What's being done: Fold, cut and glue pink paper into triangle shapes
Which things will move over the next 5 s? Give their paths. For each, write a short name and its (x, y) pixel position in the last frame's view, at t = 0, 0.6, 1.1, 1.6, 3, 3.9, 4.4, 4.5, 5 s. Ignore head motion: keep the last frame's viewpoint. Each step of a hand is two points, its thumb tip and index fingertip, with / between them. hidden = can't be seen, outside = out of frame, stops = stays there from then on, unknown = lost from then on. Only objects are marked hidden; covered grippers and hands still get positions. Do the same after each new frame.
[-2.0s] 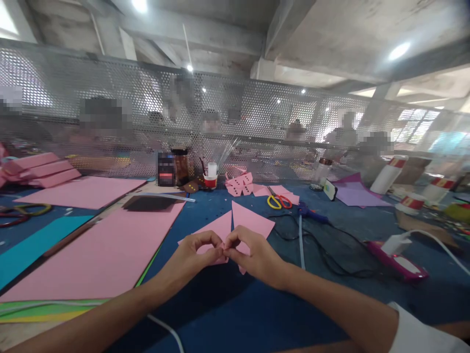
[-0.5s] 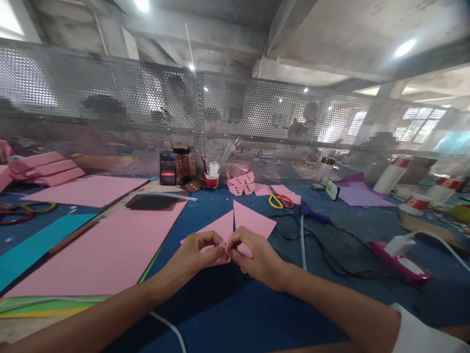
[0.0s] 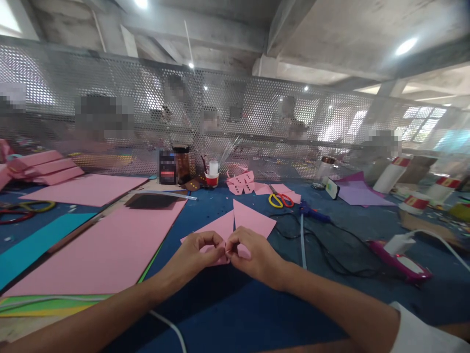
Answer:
large pink paper triangle: (217, 228) (218, 229) (218, 228) (219, 230) (222, 259) stops
left hand: (231, 249)/(226, 253) (229, 248)/(225, 252) (229, 249)/(225, 252) (229, 252)/(227, 257) (228, 249)/(227, 253) (218, 230)/(215, 229) (208, 220)/(207, 222) (204, 216)/(202, 215) (160, 214)/(165, 214)
right hand: (231, 254)/(229, 254) (228, 249)/(228, 247) (228, 250)/(226, 246) (231, 256)/(229, 256) (231, 254)/(228, 252) (244, 231)/(239, 231) (245, 229)/(240, 230) (247, 228)/(242, 228) (248, 253)/(248, 242)

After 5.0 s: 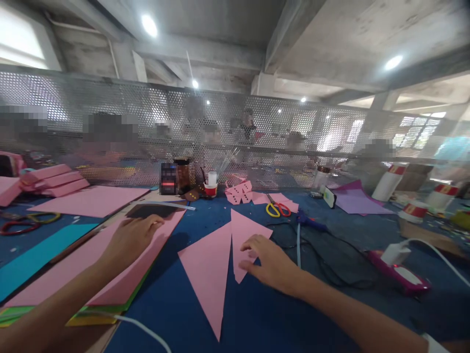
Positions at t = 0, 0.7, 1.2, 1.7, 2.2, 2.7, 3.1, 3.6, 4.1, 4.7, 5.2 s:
large pink paper triangle: (209, 267) (209, 267) (209, 267) (209, 267) (209, 267) (209, 267) (209, 267) (212, 252) (198, 229) (197, 231) (170, 224)
left hand: (159, 223)/(164, 223) (205, 279)/(216, 249) (208, 283)/(218, 255) (204, 295)/(218, 256) (205, 292)/(219, 255) (205, 273)/(207, 241) (206, 273)/(209, 243) (202, 268)/(214, 247) (186, 233)/(187, 232) (184, 226)/(188, 225) (162, 213)/(162, 216)
right hand: (242, 262)/(243, 251) (244, 268)/(244, 251) (244, 266)/(244, 251) (245, 263)/(245, 252) (260, 242)/(249, 233) (255, 244)/(251, 242) (222, 327)/(212, 273) (228, 276)/(222, 275) (238, 260)/(238, 238) (236, 257)/(236, 232) (244, 250)/(239, 239)

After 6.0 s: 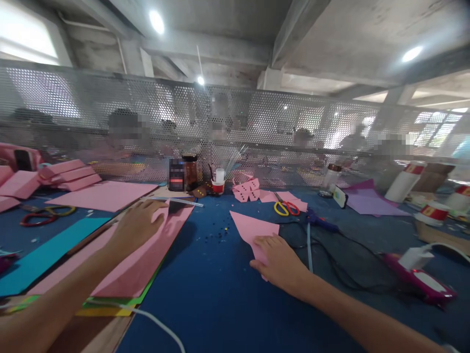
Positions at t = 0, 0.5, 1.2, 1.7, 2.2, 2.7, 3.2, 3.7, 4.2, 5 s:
smaller pink paper triangle: (255, 230) (255, 229) (236, 235) (238, 246) (239, 245) (237, 243) (235, 244) (233, 245) stops
left hand: (163, 212)/(168, 205) (206, 240)/(207, 213) (204, 254)/(216, 253) (216, 271)/(215, 277) (216, 268)/(212, 275) (217, 270)/(211, 275) (218, 272)/(213, 278) (214, 273)/(208, 277) (211, 275)/(208, 277) (207, 275)/(208, 276)
right hand: (253, 260)/(252, 243) (272, 228)/(268, 227) (260, 258)/(249, 258) (255, 275)/(256, 276) (256, 273)/(260, 273) (256, 277)/(259, 274) (250, 277)/(253, 275) stops

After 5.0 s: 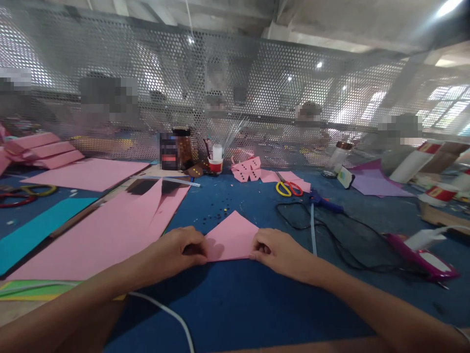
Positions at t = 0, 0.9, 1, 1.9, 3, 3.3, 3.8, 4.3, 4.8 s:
left hand: (206, 258)/(207, 259) (202, 259)/(199, 261) (200, 259)/(199, 262) (228, 253)/(221, 260) (229, 254)/(223, 257) (228, 253)/(223, 257) (227, 253)/(220, 258) (223, 255)/(217, 260) (197, 261)/(199, 264)
right hand: (253, 255)/(255, 256) (254, 256)/(255, 257) (254, 255)/(256, 256) (253, 255)/(256, 255) (267, 257)/(266, 256) (264, 255)/(266, 255) (252, 256)/(254, 255) stops

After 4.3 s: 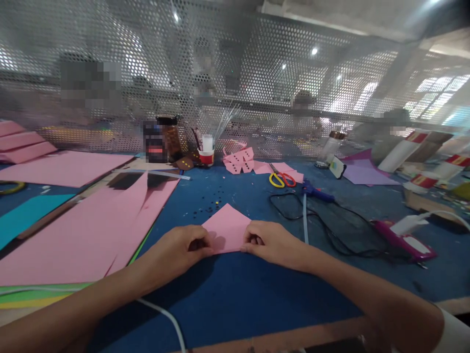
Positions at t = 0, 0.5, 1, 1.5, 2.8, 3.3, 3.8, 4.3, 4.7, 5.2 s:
left hand: (214, 249)/(208, 254) (186, 257)/(188, 259) (173, 260)/(177, 263) (176, 257)/(175, 259) (213, 250)/(206, 255) (213, 249)/(206, 254) (212, 249)/(207, 254) (212, 250)/(206, 255) (217, 251)/(238, 251) (217, 250)/(238, 247)
right hand: (244, 248)/(247, 247) (245, 248)/(248, 248) (244, 248)/(247, 248) (244, 249)/(248, 247) (246, 249)/(250, 248) (252, 247)/(255, 246) (259, 246)/(261, 245) (264, 246)/(264, 245) (264, 244)/(265, 245) (268, 254)/(267, 246)

